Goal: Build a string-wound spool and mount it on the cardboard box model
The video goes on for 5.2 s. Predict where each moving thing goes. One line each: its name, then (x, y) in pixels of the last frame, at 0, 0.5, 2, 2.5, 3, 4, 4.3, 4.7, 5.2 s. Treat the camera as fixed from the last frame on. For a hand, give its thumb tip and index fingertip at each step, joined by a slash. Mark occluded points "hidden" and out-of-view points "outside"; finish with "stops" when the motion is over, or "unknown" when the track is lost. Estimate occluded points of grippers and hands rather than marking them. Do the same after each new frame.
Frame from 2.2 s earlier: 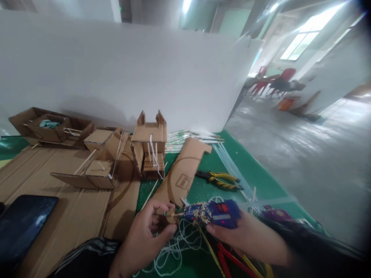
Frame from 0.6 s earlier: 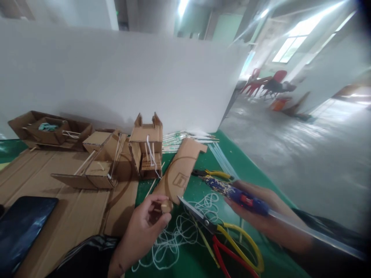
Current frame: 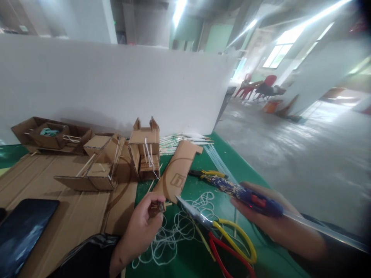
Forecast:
blue hot glue gun: (250, 198) (248, 203) (202, 213) stops
small cardboard spool on a wooden axle: (159, 206) (159, 206) (166, 214) stops
left hand: (161, 213)/(164, 200) (164, 210)/(162, 202) (167, 218)/(166, 207) (164, 217)/(166, 207) (165, 219)/(166, 212) (164, 219)/(171, 205) (165, 219)/(170, 210) (163, 220)/(171, 209) (164, 218)/(173, 209)
right hand: (234, 197)/(232, 190) (229, 206)/(230, 197) (193, 224)/(202, 230) (193, 224)/(201, 228) unknown

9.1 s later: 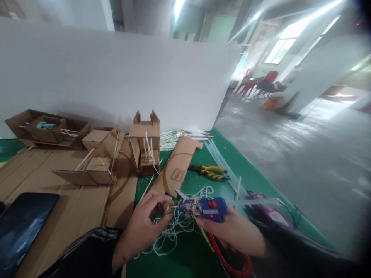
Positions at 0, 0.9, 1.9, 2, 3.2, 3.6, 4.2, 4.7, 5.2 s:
blue hot glue gun: (205, 208) hidden (205, 209) (205, 212) hidden (253, 150) (249, 156) stops
left hand: (168, 212)/(172, 202) (169, 216)/(169, 206) (170, 215)/(170, 205) (170, 214)/(170, 205) (167, 210)/(167, 198) (168, 209)/(167, 197) (168, 209)/(167, 197) (168, 210)/(166, 197) (167, 205)/(166, 194)

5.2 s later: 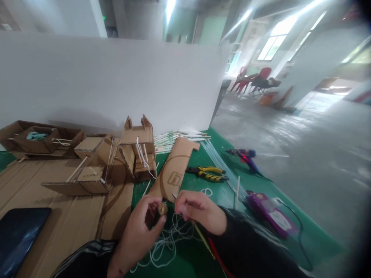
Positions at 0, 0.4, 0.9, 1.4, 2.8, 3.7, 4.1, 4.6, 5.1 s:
left hand: (161, 213)/(160, 202) (163, 212)/(161, 202) (163, 214)/(166, 206) (163, 214)/(167, 208) (164, 214)/(166, 208) (165, 216)/(169, 210) (164, 215)/(167, 209) stops
right hand: (178, 204)/(179, 214) (171, 208)/(171, 207) (171, 212)/(172, 212) (172, 212)/(173, 213) (176, 212)/(174, 213) (176, 211)/(175, 213) (175, 213)/(174, 212) (177, 212)/(176, 214) (178, 208)/(183, 208)

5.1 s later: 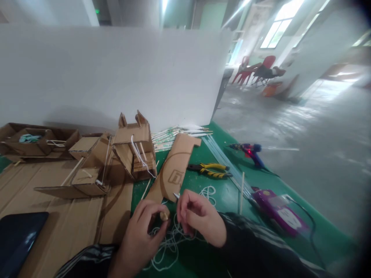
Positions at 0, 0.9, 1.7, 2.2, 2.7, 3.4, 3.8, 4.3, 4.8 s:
small cardboard spool on a wooden axle: (165, 215) (161, 214) (160, 210) (164, 211) (169, 206) (168, 206) (168, 205) (168, 205) (173, 199)
left hand: (164, 219)/(165, 212) (156, 218)/(152, 198) (155, 216)/(155, 201) (158, 217)/(158, 204) (155, 209)/(156, 205) (155, 207)/(157, 208) (155, 207)/(156, 208) (155, 208)/(157, 207) (144, 206)/(146, 200)
right hand: (177, 212)/(184, 212) (177, 203)/(177, 212) (219, 164)/(235, 145) (177, 214)/(173, 212) (180, 204)/(177, 206) (181, 203)/(179, 207) (180, 204)/(179, 206) (181, 204)/(180, 207) (185, 194)/(185, 199)

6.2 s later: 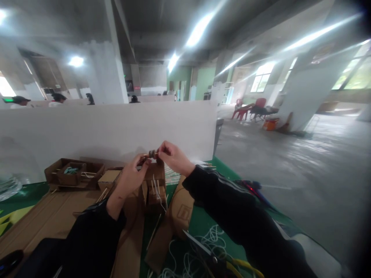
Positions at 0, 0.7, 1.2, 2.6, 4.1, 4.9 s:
small cardboard spool on a wooden axle: (152, 154) (154, 156) (154, 155) (153, 161) (152, 161) (134, 146)
left hand: (150, 160)/(150, 156) (148, 161)/(150, 156) (147, 161)/(149, 156) (154, 166)/(153, 159) (153, 164)/(154, 158) (140, 149)/(138, 141)
right hand: (159, 153)/(161, 154) (160, 152)/(160, 153) (161, 151)/(161, 153) (160, 160)/(158, 161) (158, 163)/(156, 160) (158, 161)/(156, 158)

